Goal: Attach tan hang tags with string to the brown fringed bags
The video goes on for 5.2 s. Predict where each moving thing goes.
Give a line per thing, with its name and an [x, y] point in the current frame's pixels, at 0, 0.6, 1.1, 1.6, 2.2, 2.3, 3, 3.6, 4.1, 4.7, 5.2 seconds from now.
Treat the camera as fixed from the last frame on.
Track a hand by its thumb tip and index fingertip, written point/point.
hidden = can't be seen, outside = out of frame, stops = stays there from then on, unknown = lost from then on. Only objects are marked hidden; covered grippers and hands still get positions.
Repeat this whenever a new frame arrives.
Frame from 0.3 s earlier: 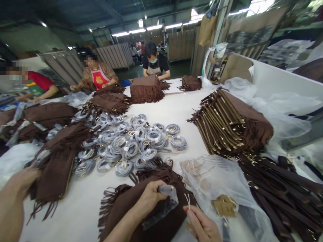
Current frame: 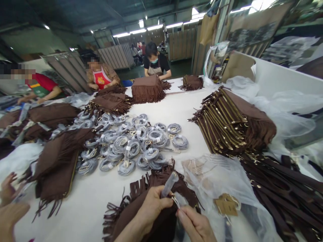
tan hang tag with white string: hidden hidden hidden hidden [189, 197] [190, 197] [191, 197] [201, 219] outside [198, 238] [187, 225]
plastic-wrapped bag tassel: [170, 184] [171, 185] [176, 195] [188, 213] [184, 217] [183, 217] [185, 218] [190, 223] [201, 226] [192, 219] hidden
left hand: [174, 204]/[174, 200] [175, 206]/[176, 202] [177, 219]/[179, 209] [183, 203]/[180, 213] [175, 191]/[173, 203] [175, 191]/[174, 202] [184, 202]/[185, 206] [179, 199]/[177, 204] [186, 212]/[185, 217] [184, 219]/[186, 225] unknown
right hand: [179, 214]/[177, 226] [181, 210]/[182, 222] [181, 208]/[181, 221] [186, 218]/[181, 221] [183, 205]/[178, 206] [182, 205]/[177, 207] [185, 202]/[184, 210] [201, 228]/[198, 226] [207, 235]/[202, 227] [194, 227]/[193, 216] [193, 222]/[193, 219]

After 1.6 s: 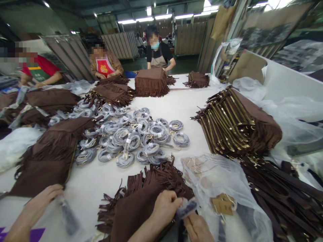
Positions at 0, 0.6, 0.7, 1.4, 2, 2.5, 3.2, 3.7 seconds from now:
tan hang tag with white string: hidden [188, 194] [189, 194] [190, 194] [198, 216] [208, 240] [194, 234] [184, 221]
plastic-wrapped bag tassel: [186, 209] [181, 213] [181, 213] [183, 214] [187, 219] [198, 222] [190, 215] hidden
left hand: [182, 200]/[177, 209] [174, 188]/[172, 198] [174, 187]/[172, 198] [182, 199]/[183, 202] [179, 196]/[176, 200] [185, 208]/[182, 213] [183, 216]/[183, 221] unknown
right hand: [183, 214]/[177, 216] [182, 201]/[176, 201] [181, 201]/[175, 202] [184, 198]/[181, 206] [197, 224]/[194, 222] [204, 232]/[199, 224] [191, 223]/[190, 213] [191, 218]/[189, 215]

